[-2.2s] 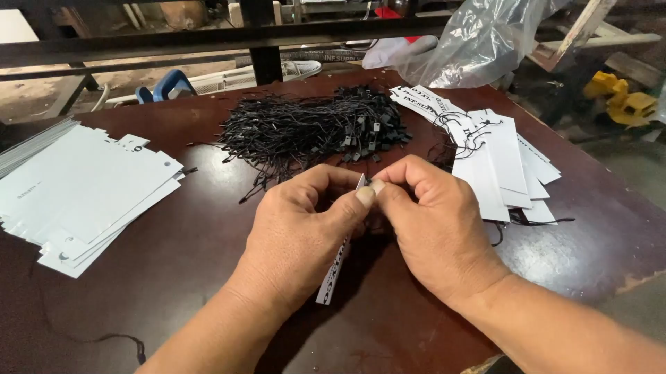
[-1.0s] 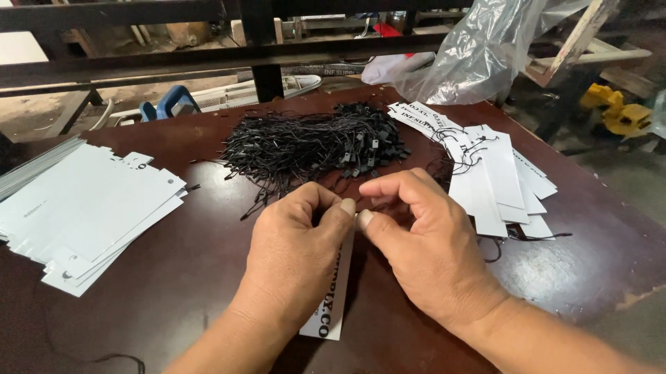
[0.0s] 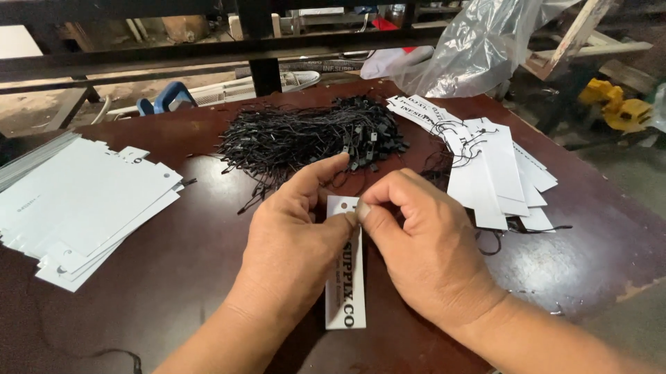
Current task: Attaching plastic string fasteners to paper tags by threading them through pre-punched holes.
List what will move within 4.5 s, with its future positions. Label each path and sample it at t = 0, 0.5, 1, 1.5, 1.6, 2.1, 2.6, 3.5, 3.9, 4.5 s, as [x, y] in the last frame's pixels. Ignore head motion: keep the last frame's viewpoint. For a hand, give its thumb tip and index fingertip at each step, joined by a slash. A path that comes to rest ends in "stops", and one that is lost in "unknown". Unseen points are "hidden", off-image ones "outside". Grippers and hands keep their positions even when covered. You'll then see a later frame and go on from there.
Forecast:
white printed paper tag: [346, 264] [366, 257] [374, 252] [364, 252] [362, 251] [362, 248] [368, 248] [346, 259] [353, 260] [351, 272]
black string fastener: [356, 208] [364, 197] [368, 191] hidden hidden hidden hidden hidden hidden [353, 195]
left hand: [348, 220]/[351, 160] [358, 210]/[348, 164] [367, 214]/[367, 189] [369, 223]/[377, 191] [368, 222]/[358, 195] [368, 215]/[374, 192] [369, 219]/[379, 203] [351, 202]/[356, 209] [350, 202]/[351, 218] [344, 205]/[340, 218]
right hand: [368, 208]/[371, 217] [375, 198]/[378, 207] [382, 192]/[383, 202] [375, 199]/[377, 204] [373, 201]/[376, 209] [385, 192]/[384, 204] [381, 194]/[382, 207] [362, 207]/[365, 219] [363, 207]/[361, 225] [356, 221]/[364, 241]

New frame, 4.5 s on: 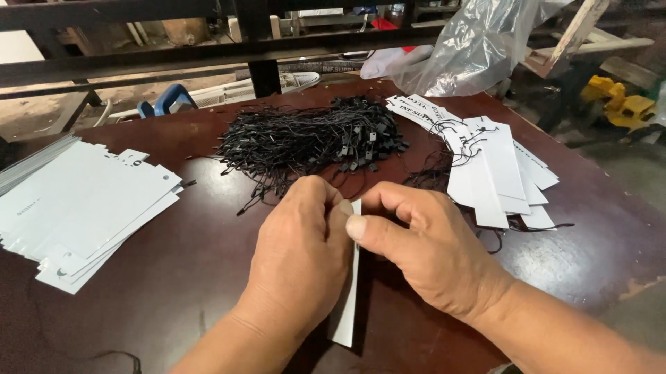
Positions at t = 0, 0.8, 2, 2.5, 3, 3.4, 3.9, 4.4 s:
white printed paper tag: [349, 272] [405, 207] [488, 182] stops
black string fastener: [350, 195] [300, 168] [479, 168] stops
black string fastener: hidden hidden [335, 197] [336, 197] [372, 196] [407, 190] [400, 174] [387, 186]
left hand: [341, 205]/[337, 218] [210, 152]/[194, 171] [298, 193]/[311, 197] [304, 195]/[317, 200] [361, 215]/[376, 166] [351, 208]/[355, 204] [309, 187]/[319, 183] [282, 192]/[293, 193]
right hand: [353, 221]/[361, 241] [416, 174]/[414, 149] [384, 177]/[370, 158] [381, 183]/[388, 197] [387, 194]/[388, 196] [479, 184]/[457, 169] [497, 184]/[484, 168] [495, 175]/[481, 164]

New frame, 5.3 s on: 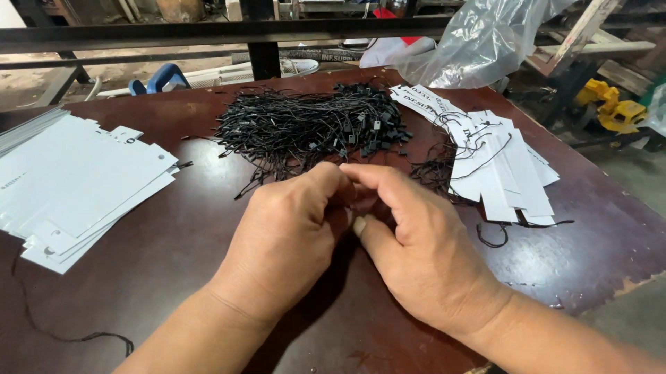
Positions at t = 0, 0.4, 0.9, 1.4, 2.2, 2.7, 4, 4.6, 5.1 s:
white printed paper tag: hidden hidden hidden hidden hidden hidden [353, 204] [356, 217] [360, 219]
black string fastener: [352, 212] [351, 216] [347, 208] [354, 213] [356, 206] [369, 232] [390, 198] [385, 173] [385, 176]
left hand: [334, 210]/[337, 209] [339, 214]/[348, 198] [333, 190]/[323, 182] [358, 185]/[333, 183] [352, 186]/[334, 195] [299, 159]/[283, 158] [343, 196]/[374, 176] [355, 209]/[380, 173] [361, 216]/[389, 179]
right hand: [361, 221]/[343, 172] [356, 219]/[343, 188] [368, 208]/[357, 196] [355, 230]/[365, 187] [356, 209]/[363, 218] [363, 204]/[367, 214] [394, 174]/[391, 185] [391, 181]/[390, 186] [393, 181]/[391, 188]

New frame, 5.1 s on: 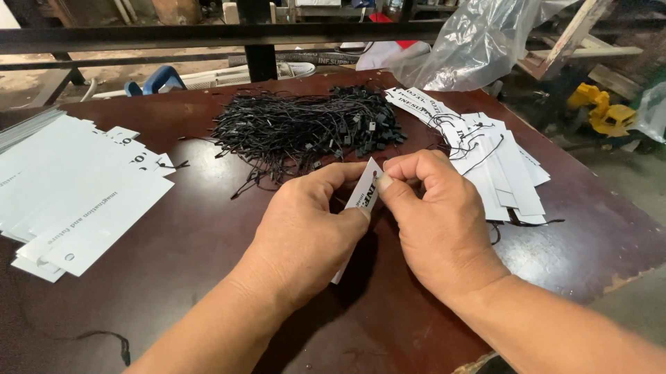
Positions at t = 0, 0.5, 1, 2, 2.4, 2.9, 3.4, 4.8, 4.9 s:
white printed paper tag: [355, 218] [378, 235] [413, 231] [402, 197] [392, 206] [362, 204] [450, 138] [506, 171] [506, 171]
black string fastener: [380, 176] hidden hidden [352, 159] [333, 151] [322, 135] [375, 154] hidden hidden
left hand: [356, 215]/[383, 179] [358, 192]/[372, 191] [361, 190]/[352, 207] [308, 170]/[301, 160] [282, 131]/[272, 151] [288, 138]/[290, 158] [304, 155]/[318, 149] [311, 186]/[308, 156] [309, 184]/[310, 160]
right hand: [387, 180]/[385, 187] [369, 181]/[369, 191] [407, 158]/[363, 209] [407, 163]/[426, 193] [394, 178]/[395, 189] [346, 219]/[353, 165] [439, 149]/[459, 104] [372, 205]/[358, 195] [370, 204]/[366, 206]

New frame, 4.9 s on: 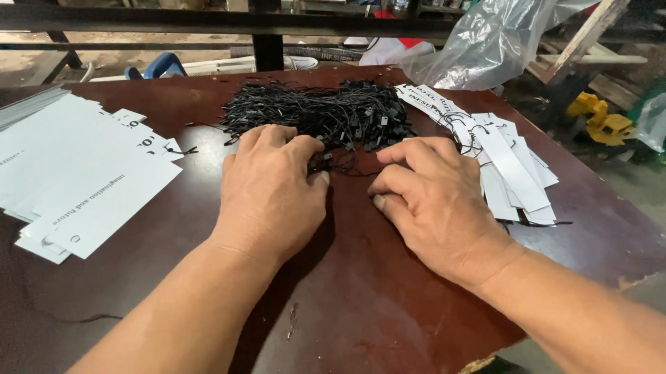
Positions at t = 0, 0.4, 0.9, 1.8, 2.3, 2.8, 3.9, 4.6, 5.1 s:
white printed paper tag: [114, 207] [114, 207] [114, 207] [114, 207] [114, 207] [114, 207] [118, 186] [48, 84] [293, 132]
black string fastener: hidden hidden hidden [362, 182] [352, 183] [339, 178] [342, 201] [350, 202] [350, 207]
left hand: [320, 175]/[321, 151] [364, 174]/[364, 128] [356, 144]/[362, 148] [266, 111]/[272, 111] [302, 173]/[318, 159] [334, 179]/[347, 163] [120, 190]/[85, 190] [40, 74]/[44, 91] [287, 145]/[289, 132]
right hand: [381, 198]/[376, 200] [401, 146]/[398, 136] [467, 153]/[459, 151] [451, 161]/[445, 151] [401, 182]/[404, 140] [342, 199]/[348, 197] [365, 180]/[371, 193] [383, 167]/[379, 179] [374, 172]/[376, 186]

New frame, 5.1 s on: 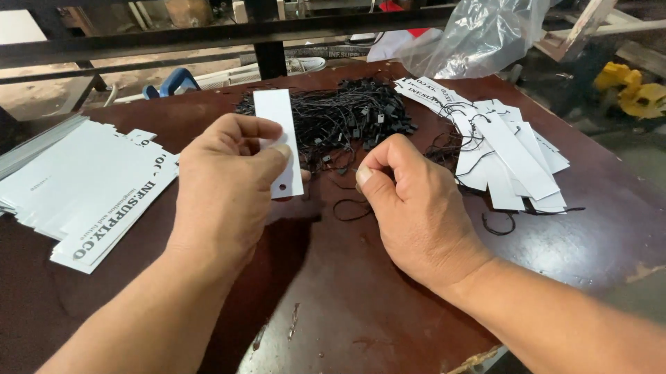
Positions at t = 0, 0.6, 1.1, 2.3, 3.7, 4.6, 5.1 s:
white printed paper tag: [278, 143] [319, 133] [317, 152] [337, 196] [388, 219] [434, 178] [443, 173]
black string fastener: [349, 208] [350, 205] [352, 205] [371, 159] [369, 161] [342, 149] [379, 163]
left hand: [281, 153]/[282, 141] [305, 150]/[305, 139] [295, 157]/[307, 128] [345, 168]/[372, 157] [357, 169]/[361, 184] [246, 136]/[238, 142] [315, 175]/[318, 185]
right hand: [369, 172]/[372, 186] [369, 173]/[371, 183] [371, 170]/[373, 181] [381, 161]/[384, 172] [368, 166]/[366, 187] [438, 150]/[441, 160] [453, 146]/[450, 142]

